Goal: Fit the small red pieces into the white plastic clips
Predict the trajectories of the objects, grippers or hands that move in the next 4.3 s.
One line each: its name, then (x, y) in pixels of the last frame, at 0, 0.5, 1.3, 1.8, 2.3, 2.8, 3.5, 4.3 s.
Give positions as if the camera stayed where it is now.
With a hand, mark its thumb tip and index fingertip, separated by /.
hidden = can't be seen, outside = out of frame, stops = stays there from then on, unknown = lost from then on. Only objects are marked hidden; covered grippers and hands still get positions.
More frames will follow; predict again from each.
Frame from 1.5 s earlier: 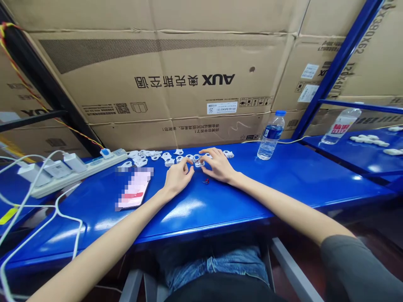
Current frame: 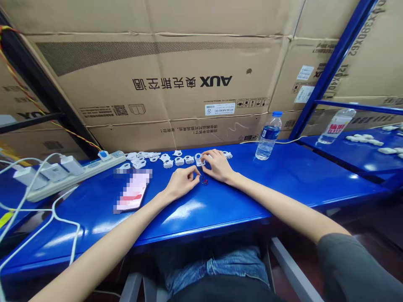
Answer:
white plastic clip: (189, 159) (189, 159) (189, 159) (189, 158) (200, 161) (197, 165) (202, 161) (190, 160)
left hand: (198, 176)/(198, 178) (198, 182)/(201, 183) (188, 174)/(191, 175) (185, 170)/(188, 167) (195, 167)/(193, 164) (192, 167)/(191, 168) (198, 182)/(199, 183) (196, 179)/(195, 181)
right hand: (204, 165)/(202, 163) (203, 165)/(202, 162) (196, 162)/(195, 157) (194, 160)/(193, 159) (206, 162)/(204, 161) (202, 165)/(200, 163) (206, 163)/(205, 161) (194, 160)/(194, 160)

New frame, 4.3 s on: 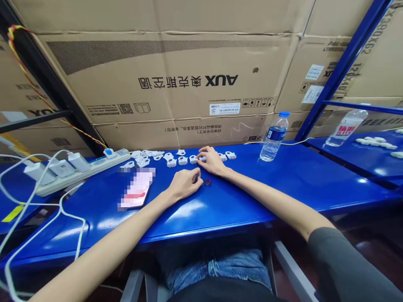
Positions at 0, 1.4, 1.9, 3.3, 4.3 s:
white plastic clip: (183, 160) (198, 165) (199, 165) (205, 161) (184, 160)
left hand: (199, 179)/(198, 181) (193, 164)/(192, 164) (193, 167)/(193, 166) (199, 181)/(201, 182) (202, 183)/(197, 188)
right hand: (197, 160)/(197, 160) (202, 171)/(200, 164) (203, 169)/(201, 164) (207, 168)/(206, 163) (184, 164)/(183, 158)

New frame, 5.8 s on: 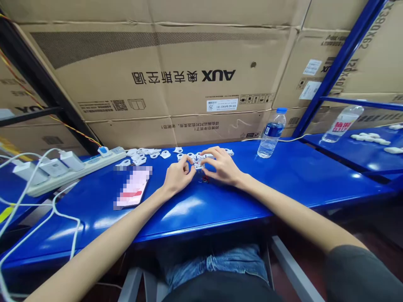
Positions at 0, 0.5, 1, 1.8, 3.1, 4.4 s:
white plastic clip: (198, 165) (198, 165) (203, 160) (181, 157) (171, 160) (171, 160)
left hand: (193, 167)/(193, 165) (193, 167)/(192, 167) (197, 175)/(197, 176) (195, 178)/(197, 180) (202, 194)/(190, 168) (202, 197)/(190, 176)
right hand: (203, 167)/(201, 166) (202, 167)/(202, 165) (207, 163)/(207, 162) (186, 157)/(186, 156) (215, 192)/(216, 171) (208, 184)/(213, 168)

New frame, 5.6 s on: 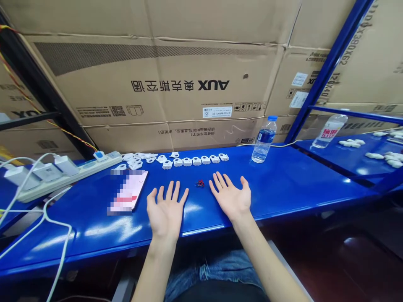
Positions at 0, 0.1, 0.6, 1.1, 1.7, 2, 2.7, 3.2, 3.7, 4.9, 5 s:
white plastic clip: (224, 157) (224, 157) (224, 157) (224, 157) (224, 157) (224, 157) (220, 154) (202, 168) (200, 169) (217, 154) (221, 154)
left hand: (158, 185)/(157, 178) (158, 186)/(158, 180) (185, 172)/(184, 167) (196, 201)/(189, 183) (203, 184)/(205, 184) (204, 179)/(206, 180) (193, 162)/(196, 161) (197, 165)/(197, 166) (196, 164)/(197, 166) (202, 179)/(204, 177) (202, 180)/(204, 179)
right hand: (240, 175)/(223, 162) (239, 175)/(223, 163) (234, 163)/(222, 155) (204, 196)/(211, 176) (224, 151)/(221, 142) (225, 161)/(220, 154) (218, 160)/(219, 156) (204, 174)/(200, 164) (198, 175)/(195, 160) (217, 159)/(214, 148) (222, 158)/(218, 149)

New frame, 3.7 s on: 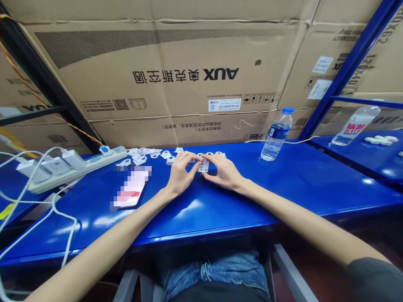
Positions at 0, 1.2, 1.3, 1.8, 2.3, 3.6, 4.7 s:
white plastic clip: (220, 156) (220, 156) (220, 156) (220, 156) (220, 156) (210, 159) (204, 165)
white plastic clip: (204, 166) (223, 150) (228, 150) (230, 154) hidden hidden (231, 155)
left hand: (200, 161)/(201, 162) (207, 177)/(208, 174) (206, 177)/(208, 176) (202, 173)/(205, 174) (198, 174)/(203, 174) (200, 167)/(207, 165) (198, 160)/(199, 161)
right hand: (203, 172)/(199, 156) (223, 156)/(219, 143) (228, 155)/(224, 145) (231, 156)/(227, 149) (222, 162)/(219, 150) (210, 168)/(205, 154) (204, 175)/(200, 160)

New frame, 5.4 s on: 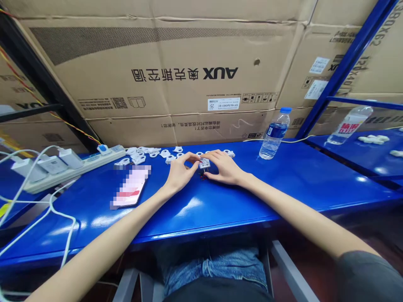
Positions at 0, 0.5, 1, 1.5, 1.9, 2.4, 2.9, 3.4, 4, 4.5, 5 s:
white plastic clip: (210, 155) (210, 155) (210, 155) (210, 155) (210, 155) (210, 155) (210, 155) (210, 155) (203, 160) stops
white plastic clip: (204, 164) (204, 163) (204, 163) (204, 161) (209, 156) (219, 154) (219, 154) hidden hidden hidden hidden
left hand: (200, 161)/(201, 160) (200, 161)/(201, 162) (199, 162)/(200, 161) (199, 161)/(202, 161) (196, 161)/(199, 156) (204, 179)/(204, 176) (202, 176)/(204, 175) (202, 166)/(202, 166) (201, 159)/(198, 159) (198, 159)/(195, 159) (197, 160)/(194, 159)
right hand: (204, 173)/(199, 158) (204, 173)/(198, 159) (205, 173)/(198, 155) (205, 171)/(200, 147) (208, 166)/(206, 143) (219, 160)/(218, 143) (218, 161)/(215, 147) (213, 162)/(210, 156) (208, 166)/(201, 159) (208, 166)/(200, 157) (206, 168)/(198, 158)

